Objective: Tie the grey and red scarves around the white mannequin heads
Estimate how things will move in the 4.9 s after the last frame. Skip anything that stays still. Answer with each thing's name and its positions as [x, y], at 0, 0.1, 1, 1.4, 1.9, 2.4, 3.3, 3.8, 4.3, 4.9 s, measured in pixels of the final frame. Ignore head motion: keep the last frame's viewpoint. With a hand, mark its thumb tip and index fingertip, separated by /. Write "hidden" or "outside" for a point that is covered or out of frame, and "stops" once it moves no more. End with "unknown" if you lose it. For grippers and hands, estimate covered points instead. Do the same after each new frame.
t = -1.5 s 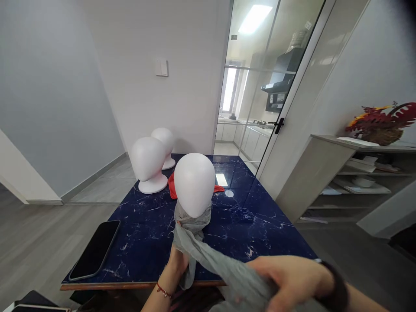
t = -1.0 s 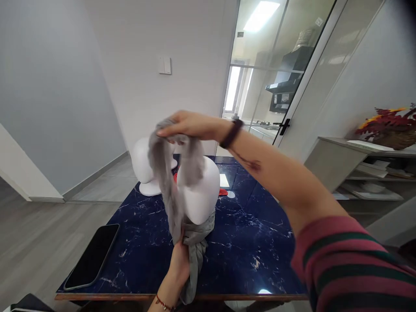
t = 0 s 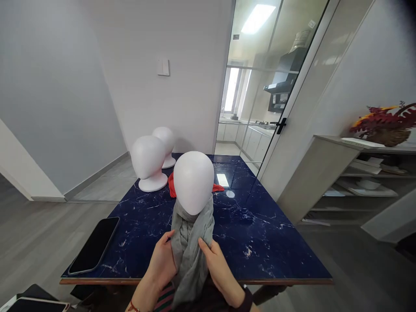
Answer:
grey scarf: [192, 240] [192, 241] [194, 237] [195, 238] [192, 232] [195, 237] [193, 231] [199, 229] [198, 228] [193, 228]
left hand: [180, 232]/[191, 228] [178, 236]/[189, 231] [202, 253]/[196, 267] [197, 254]/[198, 262] [174, 236]/[176, 224] [185, 246]/[190, 227] [187, 234]/[192, 217] [189, 233]/[197, 219] [189, 227]/[192, 225] [183, 222]/[177, 222]
right hand: [200, 238]/[195, 233] [199, 237]/[197, 229] [202, 230]/[192, 239] [195, 250]/[193, 239] [205, 242]/[201, 235] [195, 240]/[191, 236] [194, 238]/[193, 227] [202, 220]/[203, 230] [198, 224]/[198, 225] [192, 229]/[192, 231]

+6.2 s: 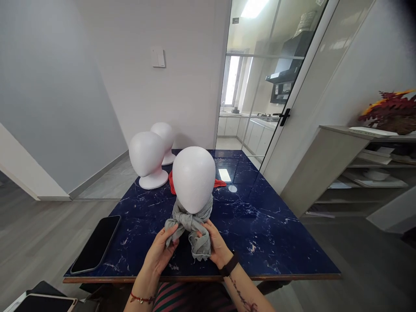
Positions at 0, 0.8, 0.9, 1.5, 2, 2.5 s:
grey scarf: [191, 224] [187, 215] [188, 217] [193, 230] [193, 237] [191, 237]
left hand: [178, 225]/[174, 226] [157, 213]/[157, 212] [169, 221]/[169, 222] [185, 220]/[182, 220] [191, 219]/[190, 221] [186, 237]/[184, 232]
right hand: [198, 224]/[199, 221] [219, 204]/[222, 195] [214, 211]/[217, 202] [193, 238]/[191, 239] [188, 272]/[192, 276] [200, 243]/[198, 237]

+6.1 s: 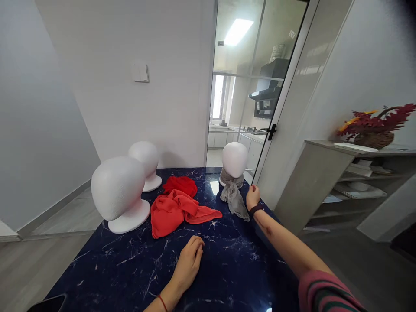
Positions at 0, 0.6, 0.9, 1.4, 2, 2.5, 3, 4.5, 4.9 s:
white mannequin head: [119, 191] [119, 191] [119, 191] [119, 191] [119, 191] [119, 191] [119, 191] hidden [110, 200]
left hand: [201, 245]/[207, 250] [189, 246]/[194, 243] [187, 248]/[192, 243] [185, 242]/[188, 241] [181, 242]/[183, 245] [180, 240]/[182, 240] [163, 237]/[166, 230] unknown

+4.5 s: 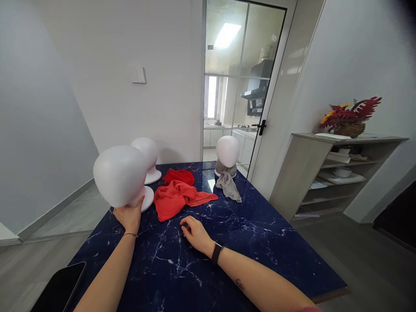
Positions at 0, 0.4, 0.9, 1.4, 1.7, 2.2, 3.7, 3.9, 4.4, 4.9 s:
white mannequin head: hidden [118, 183] [121, 193] [156, 193] [167, 189] stops
bright red scarf: [177, 198] [177, 198] [178, 198] [201, 198] [214, 213] [220, 213] outside [272, 286] [243, 218] [217, 207]
right hand: [184, 228]/[180, 226] [184, 227]/[181, 226] [184, 212]/[177, 200] [203, 210]/[199, 207] [233, 221]/[225, 220] [237, 207]/[230, 196] [376, 294]/[328, 262] [330, 170]/[303, 166] [300, 132]/[283, 141] [267, 152]/[274, 162]

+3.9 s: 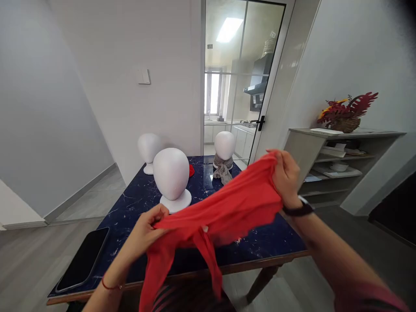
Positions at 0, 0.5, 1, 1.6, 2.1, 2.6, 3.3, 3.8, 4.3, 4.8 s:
bright red scarf: [224, 212] [217, 184] [202, 180] [206, 214] [200, 207] [195, 190] [194, 178] [203, 138] [199, 166] [188, 209]
left hand: [172, 227]/[167, 226] [152, 198]/[159, 188] [140, 192]/[139, 191] [148, 213]/[148, 205] [155, 207]/[169, 197] [142, 198]/[147, 195] [126, 177]/[125, 177] [120, 155]/[116, 155] [138, 189]/[140, 185] [177, 209]/[180, 207]
right hand: [280, 154]/[267, 153] [268, 128]/[258, 135] [246, 144]/[253, 152] [264, 175]/[262, 173] [184, 210]/[186, 211] [219, 189]/[219, 188] [242, 177]/[243, 176] unknown

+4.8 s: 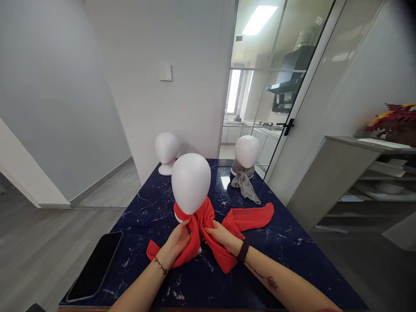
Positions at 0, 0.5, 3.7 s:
bright red scarf: [207, 225] [201, 233] [198, 241]
left hand: [193, 221]/[196, 218] [198, 225]/[196, 221] [201, 231]/[194, 234]
right hand: [201, 228]/[201, 225] [194, 252]/[192, 232] [205, 215]/[203, 216]

